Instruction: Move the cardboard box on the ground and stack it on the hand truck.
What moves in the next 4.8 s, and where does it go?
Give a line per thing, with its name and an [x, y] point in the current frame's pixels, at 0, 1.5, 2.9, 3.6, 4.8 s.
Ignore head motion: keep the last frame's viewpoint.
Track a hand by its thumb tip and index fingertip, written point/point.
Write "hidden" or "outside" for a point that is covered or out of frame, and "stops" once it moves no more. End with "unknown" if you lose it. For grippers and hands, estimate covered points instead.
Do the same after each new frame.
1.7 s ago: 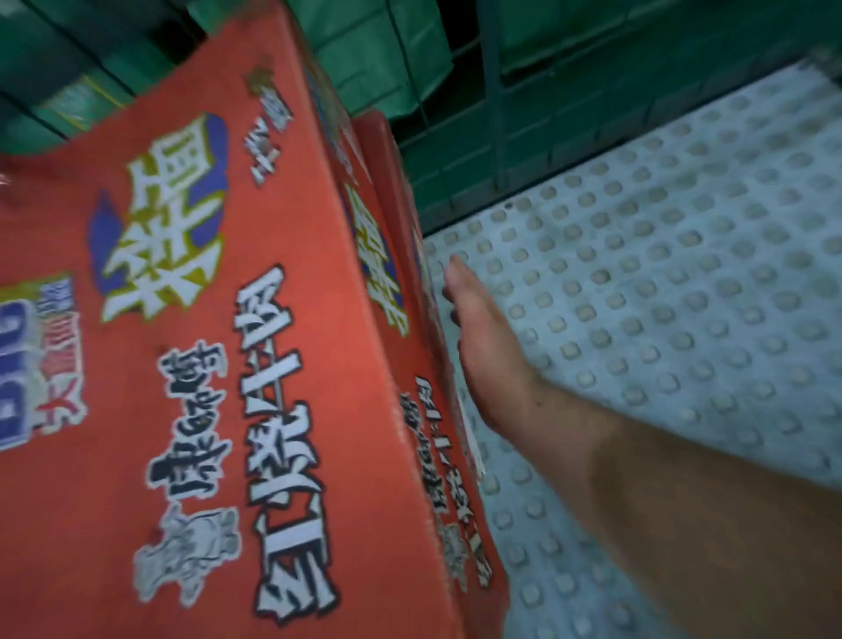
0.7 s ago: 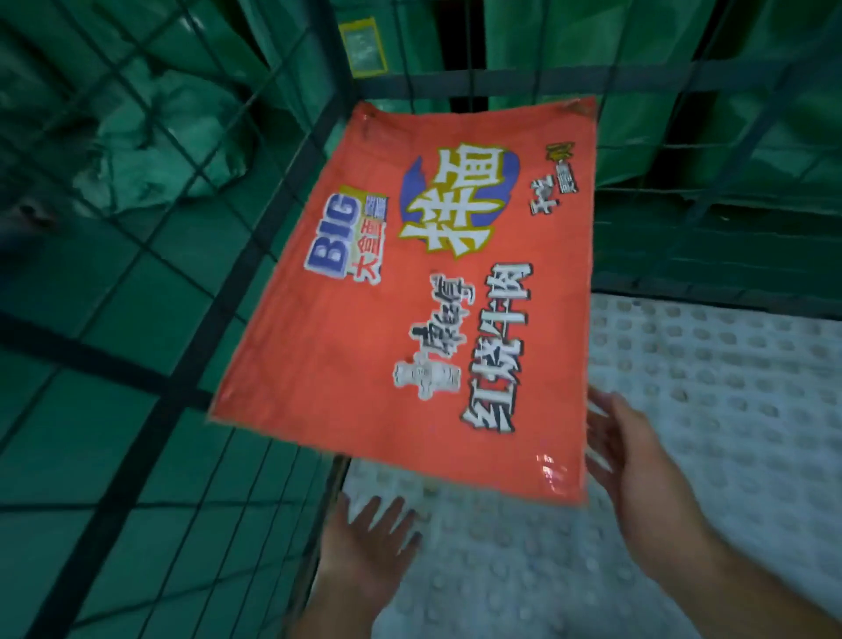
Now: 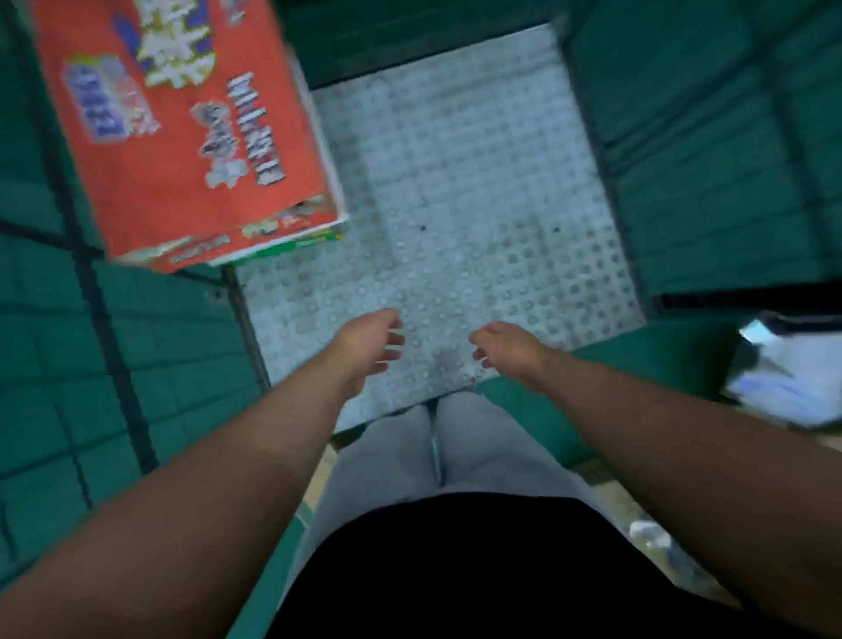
white and purple diaper box: [789, 375] [789, 375] [813, 351] outside [806, 505]
left hand: [396, 313]/[405, 329] outside [836, 386]/[819, 367] outside [770, 500]/[742, 504]
right hand: [472, 337]/[471, 351] outside [823, 410]/[805, 414] outside outside/[826, 568]

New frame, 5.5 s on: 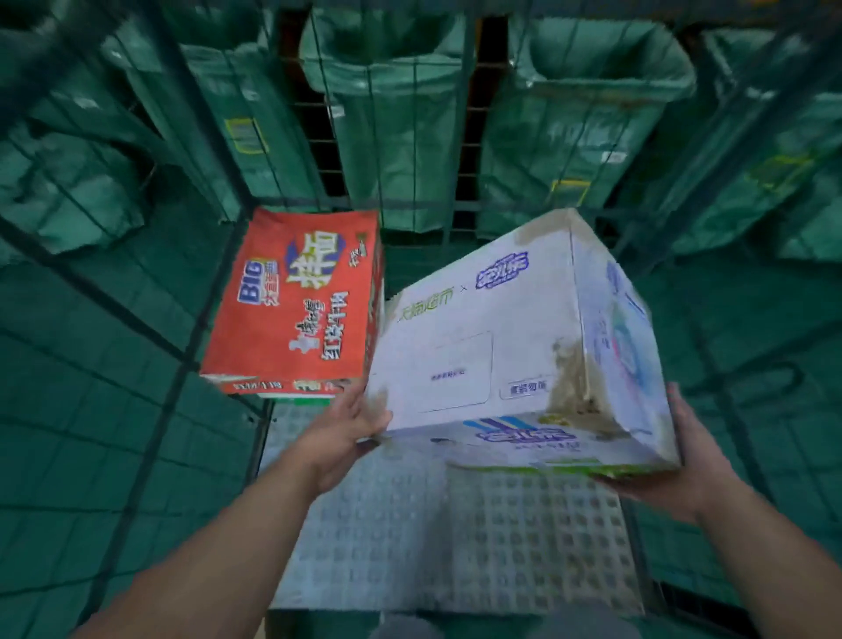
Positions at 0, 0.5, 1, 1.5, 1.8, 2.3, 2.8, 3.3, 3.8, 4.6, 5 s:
white and purple diaper box: [520, 353] [473, 322] [433, 305] [426, 301] stops
left hand: [398, 418]/[386, 380] [414, 342]/[415, 326] [406, 322]/[394, 331] [402, 314]/[401, 343] [412, 314]/[404, 325] [433, 465]/[424, 478] [328, 623]/[329, 631] outside unknown
right hand: [665, 381]/[604, 407] [539, 335]/[531, 343] [488, 307]/[481, 317] [468, 312]/[474, 308] [469, 328]/[474, 342] [480, 458]/[483, 472] [397, 604]/[410, 616] outside outside unknown

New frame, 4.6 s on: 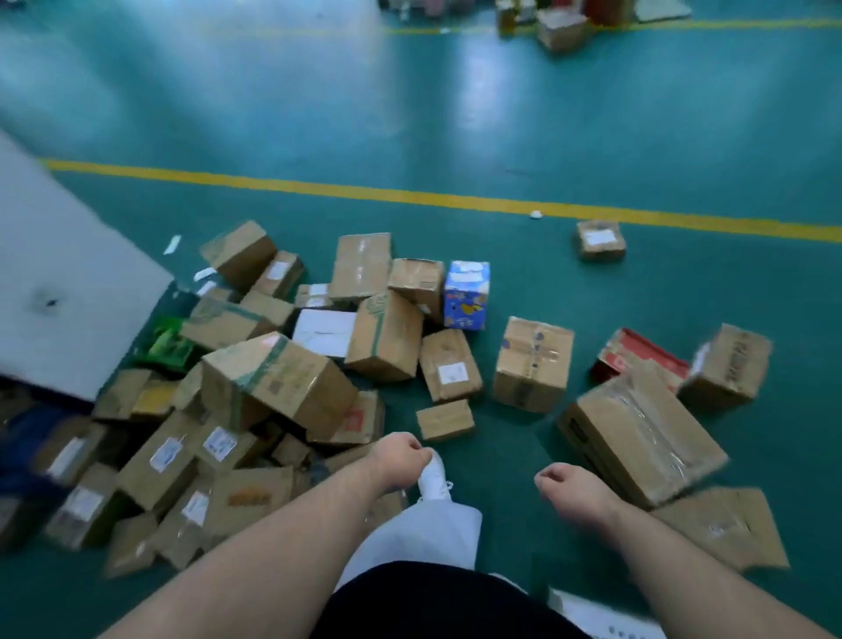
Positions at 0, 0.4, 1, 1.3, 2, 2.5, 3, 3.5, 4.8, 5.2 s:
brown postal box with green print: [305, 386] [305, 386] [305, 386] [305, 386] [337, 372] [376, 393] [375, 601] outside outside outside
left hand: [429, 450]/[423, 458] [330, 392]/[331, 405] [273, 399]/[275, 410] [285, 406]/[284, 416] [321, 381]/[308, 392] [357, 406]/[353, 422] outside outside outside outside
right hand: [539, 477]/[534, 486] [415, 373]/[416, 380] [332, 370]/[336, 379] [329, 369]/[335, 366] [349, 348]/[352, 352] [334, 351]/[320, 352] [330, 591]/[302, 582] outside outside outside

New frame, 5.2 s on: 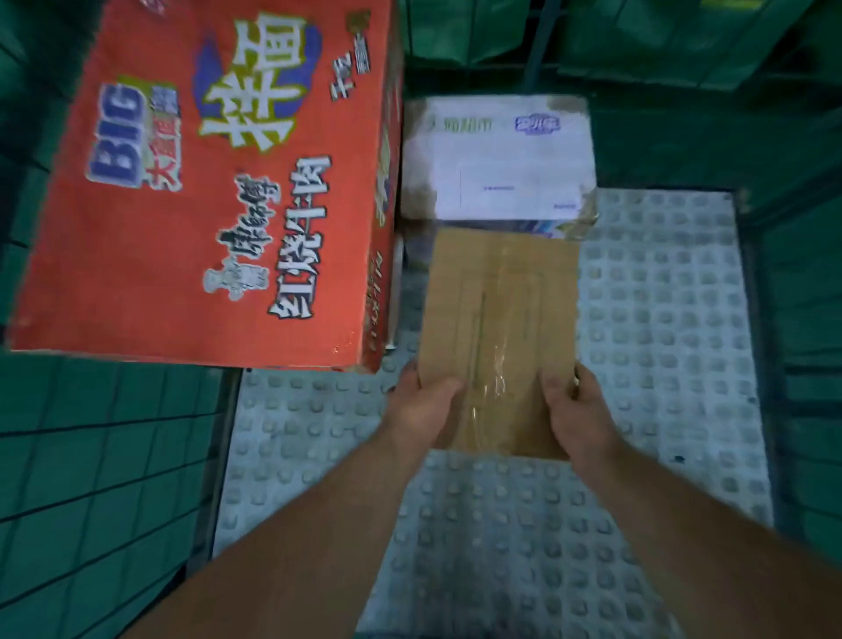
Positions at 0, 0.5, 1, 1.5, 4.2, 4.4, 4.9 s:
brown postal box with green print: [500, 343] [446, 310] [460, 295] stops
left hand: [467, 378]/[448, 372] [400, 370]/[394, 394] outside outside outside outside outside
right hand: [542, 370]/[558, 358] [497, 340]/[510, 323] outside outside outside outside outside

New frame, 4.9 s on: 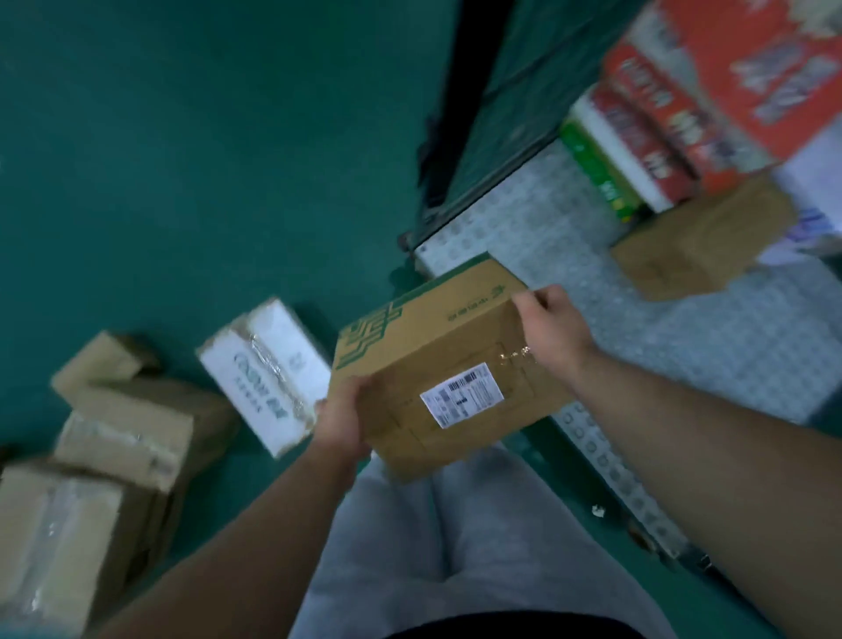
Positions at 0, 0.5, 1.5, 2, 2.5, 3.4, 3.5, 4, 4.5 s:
brown postal box with green print and shipping label: [445, 365] [765, 412] [733, 302] [731, 293] [706, 306] stops
white C'estbon water box: [267, 374] [267, 374] [267, 374] [267, 374] [267, 374] [267, 374] [282, 391] [349, 389] [359, 393]
left hand: [369, 375]/[367, 391] [738, 432]/[734, 440] [721, 300]/[692, 318] [713, 294]/[698, 309] [527, 412]/[533, 421] [273, 466]/[269, 472] [279, 465]/[274, 464] [363, 470]/[368, 472] [305, 438]/[292, 442]
right hand: [522, 288]/[526, 306] outside [789, 314]/[788, 343] [776, 313]/[788, 337] [567, 431]/[562, 438] [340, 426]/[347, 399] [333, 423]/[344, 390] [371, 415]/[399, 418] [403, 410]/[409, 410]

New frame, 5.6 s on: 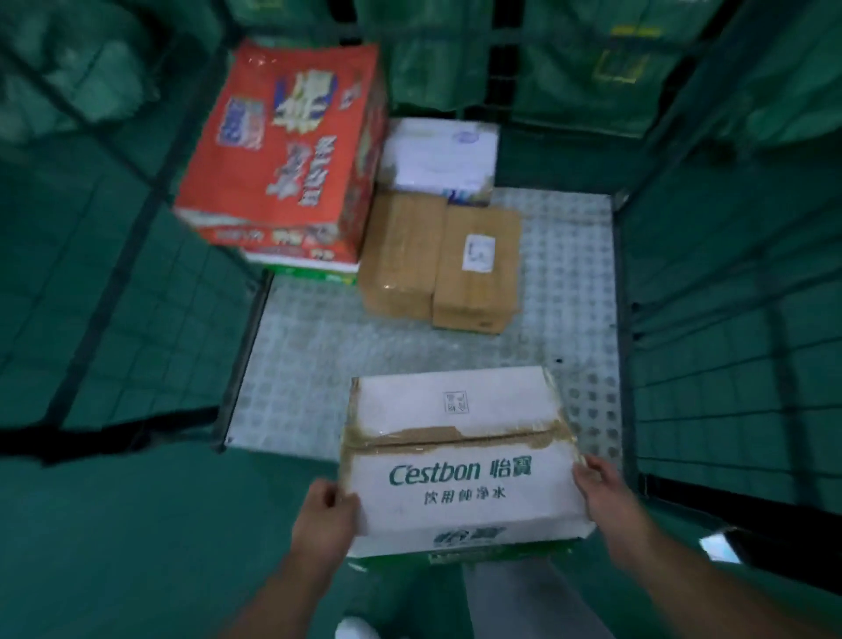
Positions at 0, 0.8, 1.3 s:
white C'estbon water box: [460, 464] [584, 154] [578, 178]
left hand: [352, 502]/[347, 507] [499, 192]/[500, 187] [500, 187]/[495, 195]
right hand: [575, 463]/[573, 462] [672, 188]/[681, 183] [638, 215]/[640, 214]

